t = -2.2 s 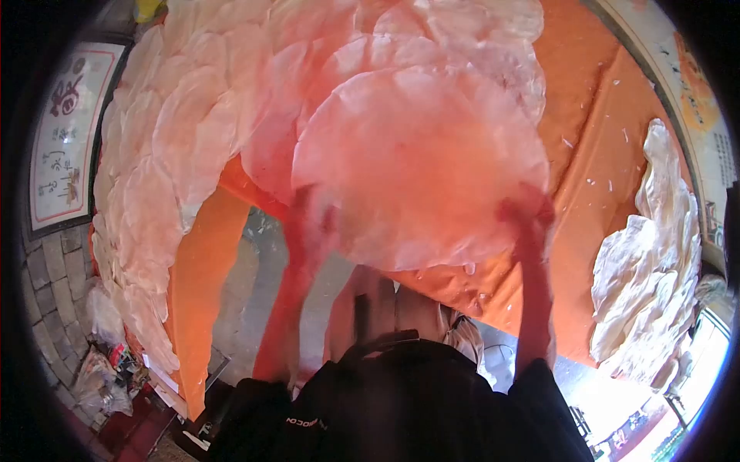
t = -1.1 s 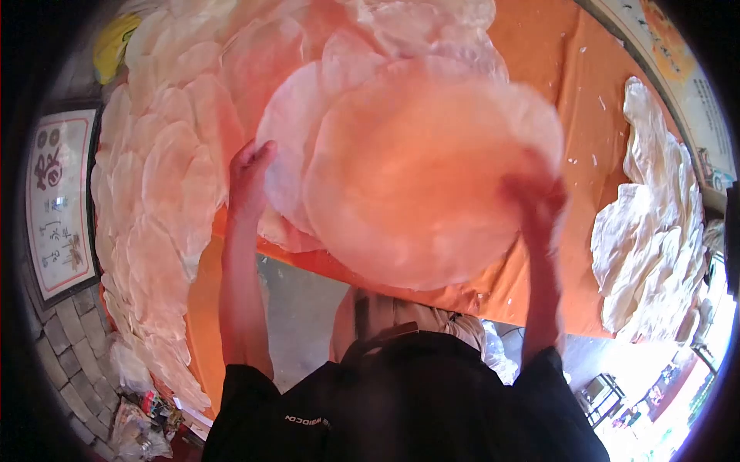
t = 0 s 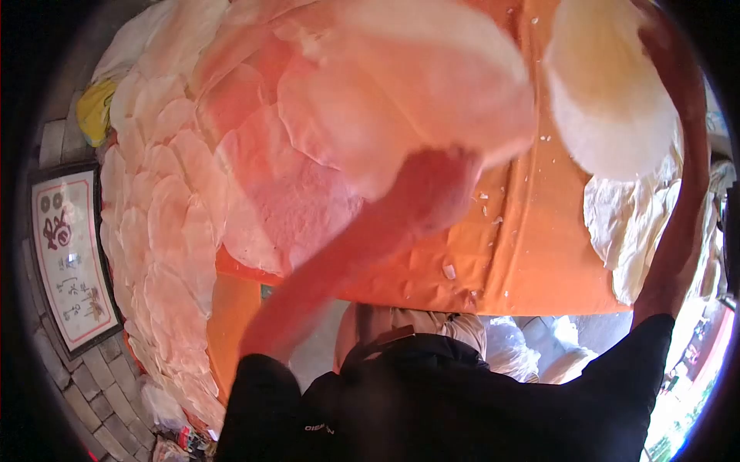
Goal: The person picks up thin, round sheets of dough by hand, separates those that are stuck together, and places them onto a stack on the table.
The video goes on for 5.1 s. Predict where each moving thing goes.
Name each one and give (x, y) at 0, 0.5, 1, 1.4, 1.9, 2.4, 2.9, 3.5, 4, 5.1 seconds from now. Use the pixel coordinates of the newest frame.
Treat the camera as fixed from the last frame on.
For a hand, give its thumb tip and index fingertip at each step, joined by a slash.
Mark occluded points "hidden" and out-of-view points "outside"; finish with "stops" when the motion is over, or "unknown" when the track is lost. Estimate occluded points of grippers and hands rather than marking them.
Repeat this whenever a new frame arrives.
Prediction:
thin round dough sheet: (610, 87) (475, 90) (475, 90) (475, 90) hidden hidden hidden hidden hidden hidden
thin round dough sheet: (416, 87) (405, 171) (405, 171) (405, 171) (405, 171) hidden hidden hidden hidden hidden
thin round dough sheet: hidden (314, 110) (297, 74) (412, 69) (426, 115) hidden hidden hidden hidden hidden
thin round dough sheet: (289, 202) (289, 202) (289, 202) (289, 202) (281, 214) (252, 177) (411, 100) stops
thin round dough sheet: hidden hidden hidden hidden hidden hidden (199, 153) (198, 182) (185, 166) (185, 166)
thin round dough sheet: hidden hidden hidden hidden hidden hidden (294, 27) (312, 11) (237, 139) (413, 50)
left hand: (463, 180)/(456, 173) (292, 139)/(280, 134) (229, 17)/(230, 12) (467, 136)/(472, 122) (253, 229)/(245, 214) (217, 232)/(205, 212) (177, 224)/(176, 218) (251, 235)/(247, 218) (244, 218)/(239, 206) (200, 228)/(209, 220)

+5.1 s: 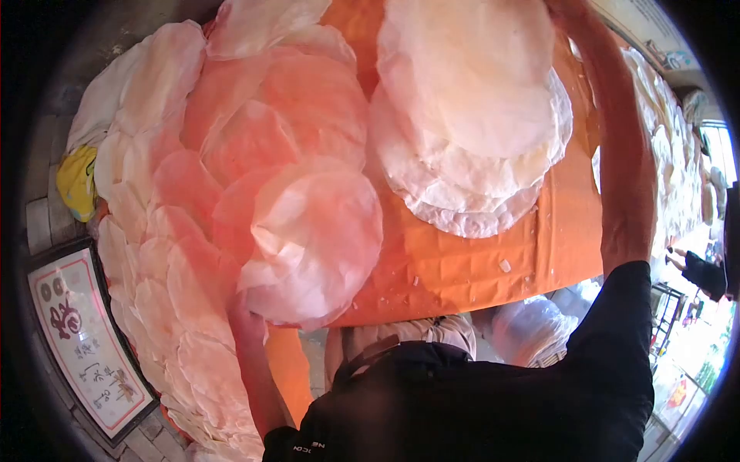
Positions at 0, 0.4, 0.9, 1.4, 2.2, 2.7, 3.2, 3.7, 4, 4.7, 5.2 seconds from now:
thin round dough sheet: (237, 214) (237, 214) (237, 214) (237, 214) (305, 240) (296, 264) (275, 262) (446, 47) (464, 114) stops
thin round dough sheet: (468, 72) (469, 109) (469, 109) (469, 109) hidden hidden hidden hidden hidden hidden hidden
thin round dough sheet: (314, 240) (319, 242) (326, 273) (414, 215) (470, 135) (470, 135) (470, 135) (470, 135) hidden hidden hidden
thin round dough sheet: hidden hidden hidden hidden (252, 168) (252, 168) (252, 168) (252, 168) (252, 168) (198, 247) (301, 223)
left hand: (247, 288)/(253, 277) (268, 286)/(277, 276) (313, 333)/(315, 328) (454, 288)/(456, 288) (368, 294)/(354, 259) (323, 311)/(321, 296) (332, 327)/(331, 316) (311, 301)/(304, 283) (316, 307)/(309, 290) (284, 293)/(303, 287) (274, 267)/(295, 253)
right hand: (523, 2)/outside (485, 145)/(483, 153) (312, 198)/(302, 201) (443, 167)/(416, 160) (551, 161)/(559, 157) (418, 215)/(418, 197) (326, 240)/(330, 234) (506, 108)/(486, 80) (385, 216)/(387, 197) (210, 230)/(220, 231) (346, 265)/(358, 237)

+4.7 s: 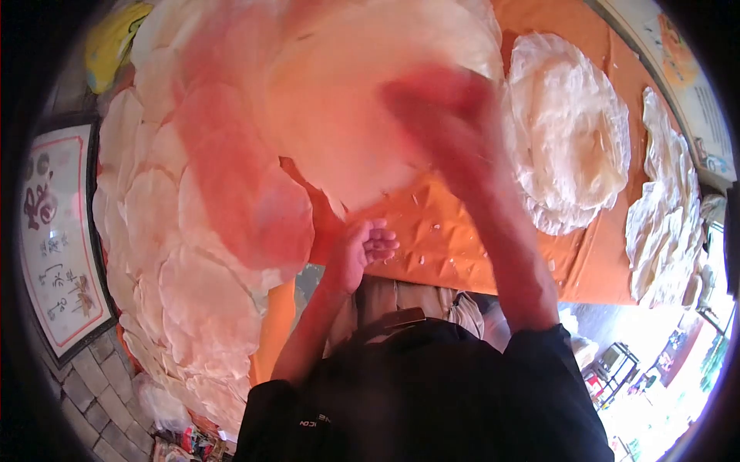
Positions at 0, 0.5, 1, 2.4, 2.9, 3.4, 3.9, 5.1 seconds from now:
thin round dough sheet: (358, 115) (442, 152) (447, 145) (539, 128) (577, 120) stops
thin round dough sheet: hidden hidden hidden (432, 73) (432, 73) (439, 61) (458, 128) (511, 149)
left hand: (361, 224)/(381, 225) (374, 189)/(397, 182) (388, 180)/(403, 183) (474, 189)/(473, 186) (371, 144)/(376, 142) (375, 116)/(383, 115) (361, 193)/(374, 180) (361, 190)/(359, 171)
right hand: (411, 101)/(410, 111) (465, 213)/(482, 190) (407, 194)/(409, 183) (574, 102)/(561, 90) (552, 137)/(553, 129) (477, 103)/(471, 107) (506, 172)/(516, 149) (508, 167)/(503, 159)

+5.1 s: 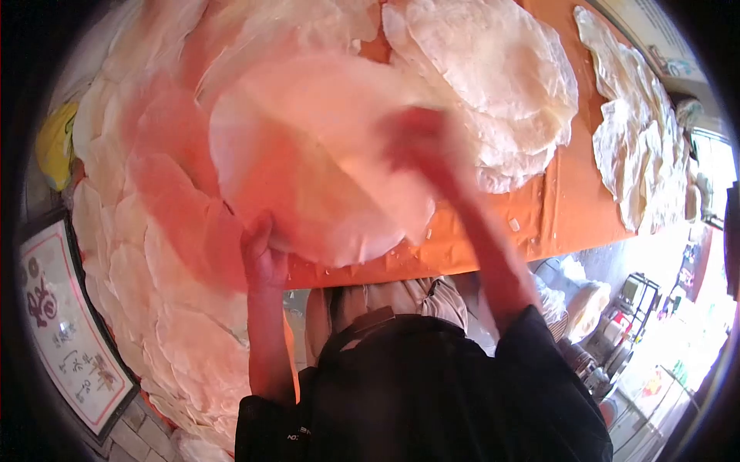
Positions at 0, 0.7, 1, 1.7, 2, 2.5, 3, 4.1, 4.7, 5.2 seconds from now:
thin round dough sheet: (358, 127) (549, 126) (549, 126) (536, 143) (530, 148) (523, 177) stops
thin round dough sheet: (295, 191) (350, 142) (452, 81) (462, 47) (462, 47) (462, 47) (462, 47) hidden hidden hidden
thin round dough sheet: hidden (270, 78) (270, 78) (270, 78) (266, 78) (262, 84) (225, 91) (295, 108) (372, 63) hidden
thin round dough sheet: hidden hidden hidden hidden hidden hidden hidden (285, 187) (495, 39) (432, 57)
thin round dough sheet: hidden hidden hidden hidden hidden hidden hidden hidden (295, 157) (309, 166)
left hand: (265, 216)/(264, 198) (289, 170)/(326, 154) (277, 170)/(294, 159) (294, 131)/(276, 105) (288, 119)/(279, 107) (303, 200)/(301, 196) (262, 197)/(287, 187) (269, 241)/(270, 231) (255, 221)/(272, 206) (273, 223)/(275, 205)
right hand: (391, 142)/(385, 136) (335, 179)/(327, 163) (538, 44)/(518, 30) (517, 172)/(516, 157) (479, 182)/(478, 171) (307, 93)/(310, 102) (255, 83)/(260, 91) (408, 35)/(394, 27) outside (316, 224)/(321, 228)

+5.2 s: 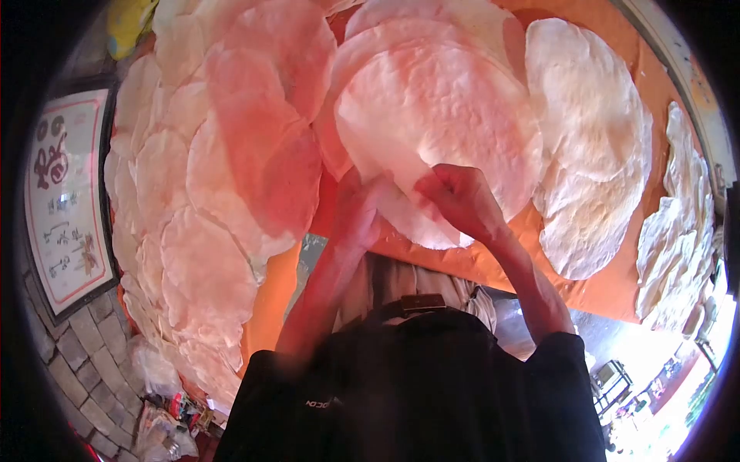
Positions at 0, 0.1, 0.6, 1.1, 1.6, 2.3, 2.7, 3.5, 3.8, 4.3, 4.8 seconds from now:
thin round dough sheet: (437, 133) (436, 130) (597, 101) (637, 129) hidden hidden hidden hidden hidden hidden hidden
thin round dough sheet: hidden hidden (431, 134) (524, 131) (603, 90) (597, 104) (597, 104) hidden hidden hidden hidden
thin round dough sheet: hidden hidden hidden (496, 39) (496, 39) (433, 105) (511, 107) (632, 108) stops
thin round dough sheet: hidden hidden hidden hidden hidden hidden (375, 148) (507, 111) (562, 136) (548, 129) (548, 129)
thin round dough sheet: (443, 5) (443, 5) (443, 5) (443, 5) (443, 5) (443, 5) (443, 5) (443, 5) (443, 5) (428, 58) (489, 34)
left hand: (376, 169)/(381, 153) (366, 174)/(371, 159) (338, 178)/(338, 161) (454, 181)/(455, 156) (337, 175)/(331, 164) (369, 163)/(371, 158) (316, 176)/(323, 158) (650, 178)/(645, 164) (516, 184)/(519, 169) (380, 79)/(375, 78) outside
right hand: (424, 190)/(425, 196) (429, 185)/(427, 190) (668, 122)/(666, 120) (485, 163)/(474, 147) (682, 141)/(673, 126) (379, 162)/(380, 143) (595, 120)/(589, 108) (663, 169)/(666, 167) (635, 192)/(640, 191) (607, 170)/(627, 170) (604, 138)/(589, 131)

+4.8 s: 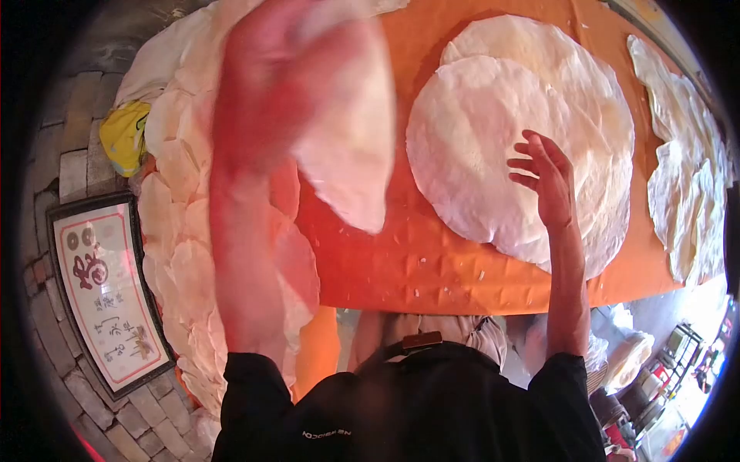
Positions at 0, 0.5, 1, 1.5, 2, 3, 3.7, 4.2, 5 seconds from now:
thin round dough sheet: (347, 127) (522, 124) (522, 124) (522, 124) (522, 124) hidden hidden hidden hidden
thin round dough sheet: (309, 59) (309, 59) (268, 33) (381, 145) (394, 180) (473, 84) (522, 68) (522, 68) hidden
thin round dough sheet: hidden hidden hidden hidden hidden (386, 205) (383, 150) (483, 113) (480, 101)
thin round dough sheet: hidden (347, 2) (347, 2) (347, 2) (347, 2) (347, 2) (347, 2) (347, 2) (385, 3)
left hand: (350, 35)/(354, 8) (329, 90)/(319, 67) (239, 53)/(236, 58) (398, 283)/(399, 274) (335, 228)/(360, 208) (331, 240)/(332, 229) (342, 149)/(354, 121) (430, 108)/(423, 94) (369, 57)/(383, 46)
right hand: (534, 139)/(525, 134) (622, 181)/(592, 168) (542, 136)/(541, 124) (438, 176)/(435, 162) (460, 215)/(478, 182) (558, 47)/(561, 48) (371, 108)/(365, 107) (566, 117)/(587, 102) (496, 95)/(489, 98)

